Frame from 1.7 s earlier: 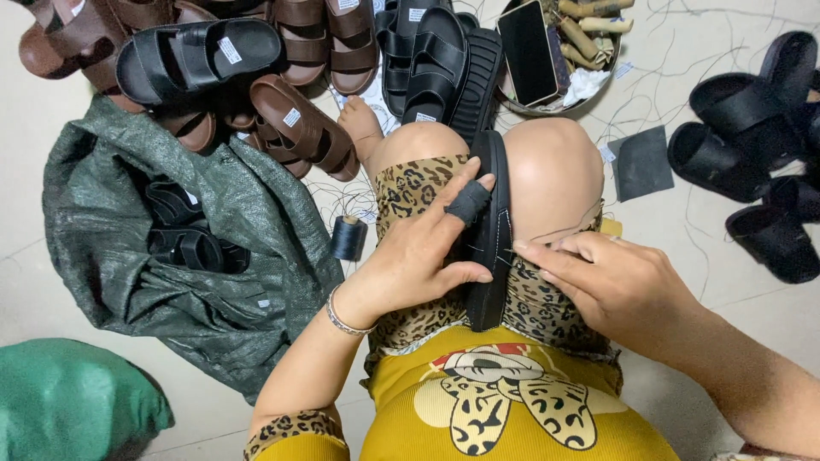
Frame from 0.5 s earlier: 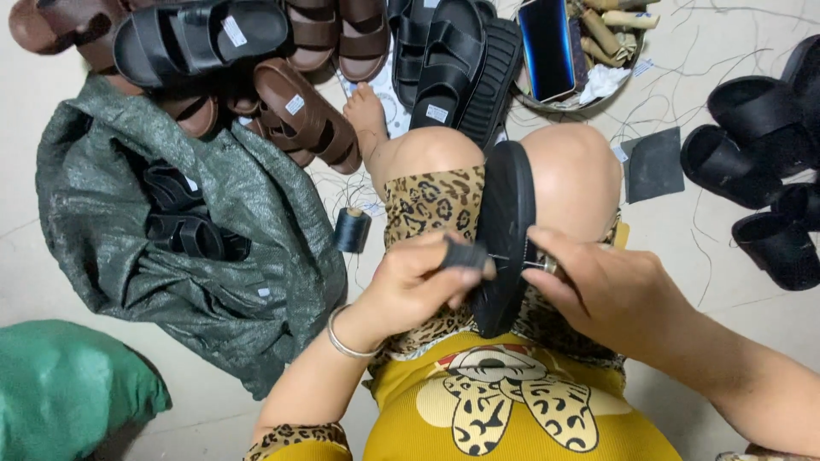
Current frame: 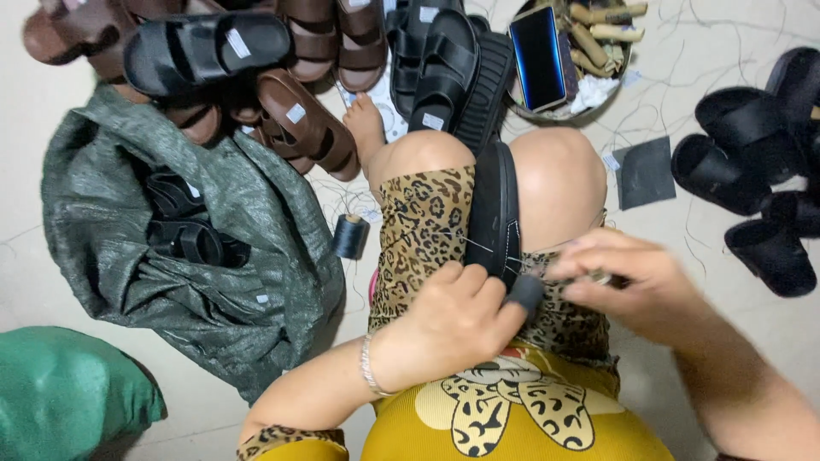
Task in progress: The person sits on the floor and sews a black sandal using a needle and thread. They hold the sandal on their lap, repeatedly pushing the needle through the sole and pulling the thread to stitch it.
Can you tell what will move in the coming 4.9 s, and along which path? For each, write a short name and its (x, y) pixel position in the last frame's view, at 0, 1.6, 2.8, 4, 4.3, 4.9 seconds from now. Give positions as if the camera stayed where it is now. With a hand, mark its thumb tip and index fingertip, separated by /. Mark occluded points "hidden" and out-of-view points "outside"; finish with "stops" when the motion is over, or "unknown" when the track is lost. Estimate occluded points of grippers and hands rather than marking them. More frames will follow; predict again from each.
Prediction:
black sandal with stitched sole: (495, 228) (483, 239) (488, 233) (492, 235) (484, 233) (484, 233)
wooden-handled stitching awl: (602, 278) (670, 200) (559, 246) (587, 268) (596, 274) (661, 232)
length of sewing thread: (479, 246) (461, 242) (546, 170) (540, 243) (520, 245) (470, 232)
left hand: (502, 287)/(488, 310) (313, 128)/(286, 140) (487, 270)/(482, 164) (470, 248)/(470, 220) (428, 221)/(417, 182) (442, 235)/(443, 213)
right hand: (575, 284)/(571, 282) (648, 210)/(646, 169) (565, 267)/(516, 246) (644, 271)/(594, 235) (564, 284)/(567, 304) (564, 277)/(550, 273)

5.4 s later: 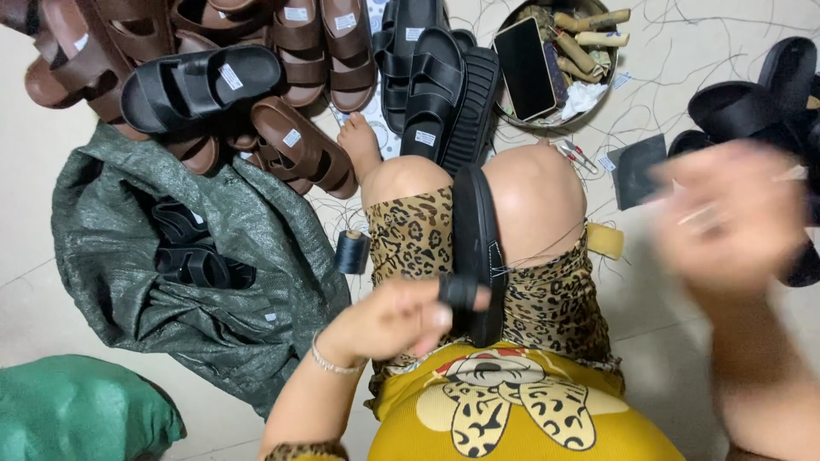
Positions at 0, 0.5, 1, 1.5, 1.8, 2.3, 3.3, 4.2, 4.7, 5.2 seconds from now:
wooden-handled stitching awl: (698, 215) (629, 241) (567, 264) (558, 268) (532, 264) (488, 259) (533, 261) (622, 314) hidden hidden
length of sewing thread: (545, 250) (483, 243) (458, 257) (495, 250) (489, 253) (479, 258) hidden (457, 258) (460, 261) (471, 257)
left hand: (450, 314)/(483, 303) (373, 82)/(405, 83) (443, 246)/(442, 195) (487, 284)/(471, 195) (481, 277)/(468, 192) (466, 267)/(460, 259) (480, 273)/(462, 249) (421, 256)/(395, 211) (417, 256)/(403, 214) (329, 225)/(324, 210)
right hand: (670, 201)/(660, 184) (564, 263)/(571, 302) (566, 285)/(523, 265) (570, 294)/(517, 267) (517, 252)/(495, 246) (541, 288)/(507, 244) (551, 273)/(513, 258) (590, 333)/(588, 347) (558, 312)/(550, 315) (756, 153)/(757, 128)

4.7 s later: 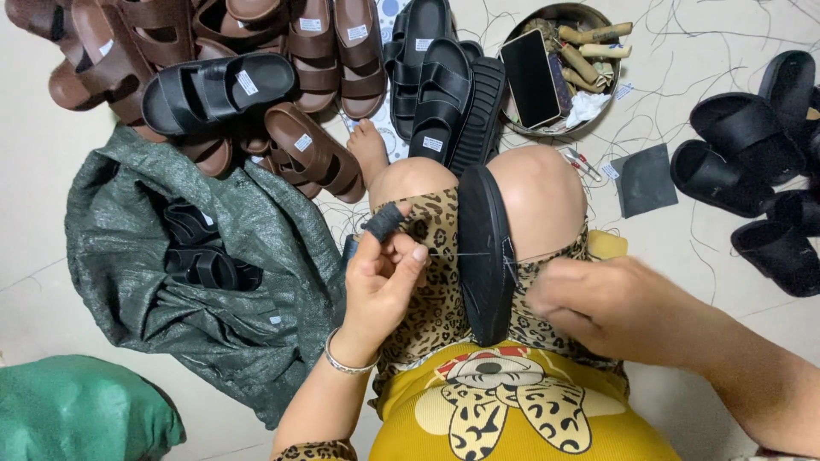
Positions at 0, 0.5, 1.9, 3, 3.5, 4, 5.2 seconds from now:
wooden-handled stitching awl: hidden hidden (548, 248) (523, 238) (524, 241) (688, 258) (537, 260)
length of sewing thread: (464, 254) (475, 251) (536, 237) (461, 242) (477, 244) (518, 241) (476, 241)
left hand: (422, 249)/(409, 207) (337, 219)/(332, 205) (482, 273)/(469, 193) (342, 217)/(321, 246) (439, 274)/(450, 273) (402, 242)/(399, 232) (425, 228)/(419, 224)
right hand: (559, 303)/(551, 306) (747, 151)/(748, 127) (557, 274)/(515, 250) (522, 256)/(509, 219) (522, 257)/(508, 220) (665, 275)/(633, 220) (506, 263)/(523, 243)

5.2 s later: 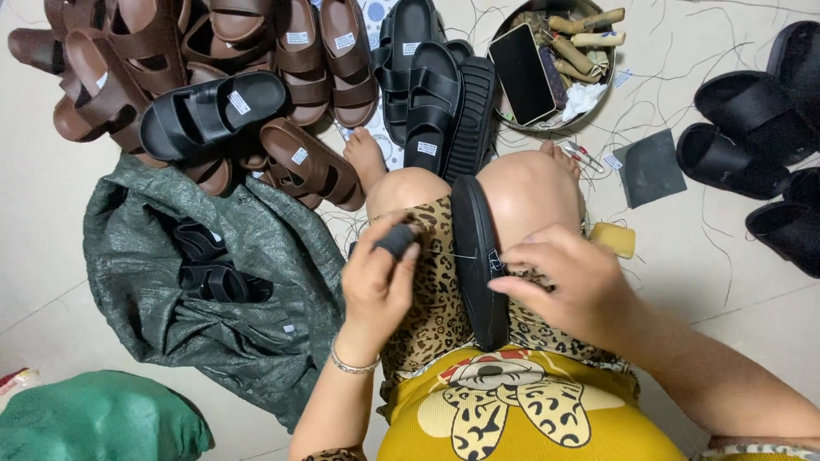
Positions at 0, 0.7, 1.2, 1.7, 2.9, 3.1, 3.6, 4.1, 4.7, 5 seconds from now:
wooden-handled stitching awl: (525, 273) (553, 268) (586, 288) (548, 271) (541, 259) (540, 260) (548, 260) (568, 294) (654, 267) (590, 271)
length of sewing thread: (464, 256) (465, 258) (471, 259) (467, 259) (468, 256) (467, 255) (468, 255) (477, 266) (509, 266) (474, 260)
left hand: (412, 246)/(406, 241) (440, 262)/(442, 256) (438, 256)/(441, 250) (434, 253)/(436, 251) (429, 239)/(432, 230) (428, 240)/(432, 231) (425, 239)/(428, 230) (441, 257)/(441, 251) (356, 254)/(347, 233) (379, 264)/(380, 247)
right hand: (495, 277)/(510, 257) (526, 279)/(525, 278) (549, 298)/(548, 305) (499, 273)/(508, 262) (536, 266)/(513, 249) (532, 269)/(509, 249) (536, 272)/(517, 237) (549, 298)/(544, 309) (599, 293)/(595, 236) (550, 295)/(543, 305)

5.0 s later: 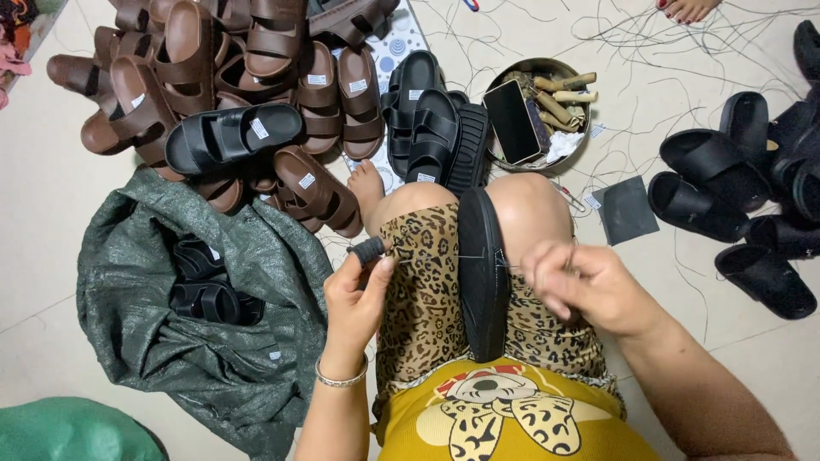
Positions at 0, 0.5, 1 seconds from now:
wooden-handled stitching awl: (573, 266) (623, 240) (555, 285)
length of sewing thread: (471, 257) (513, 253) (497, 257)
left hand: (385, 259)/(386, 246) (301, 241)/(301, 238) (484, 324)/(482, 311)
right hand: (538, 289)/(532, 298) (599, 224)/(589, 234) (525, 286)/(515, 247)

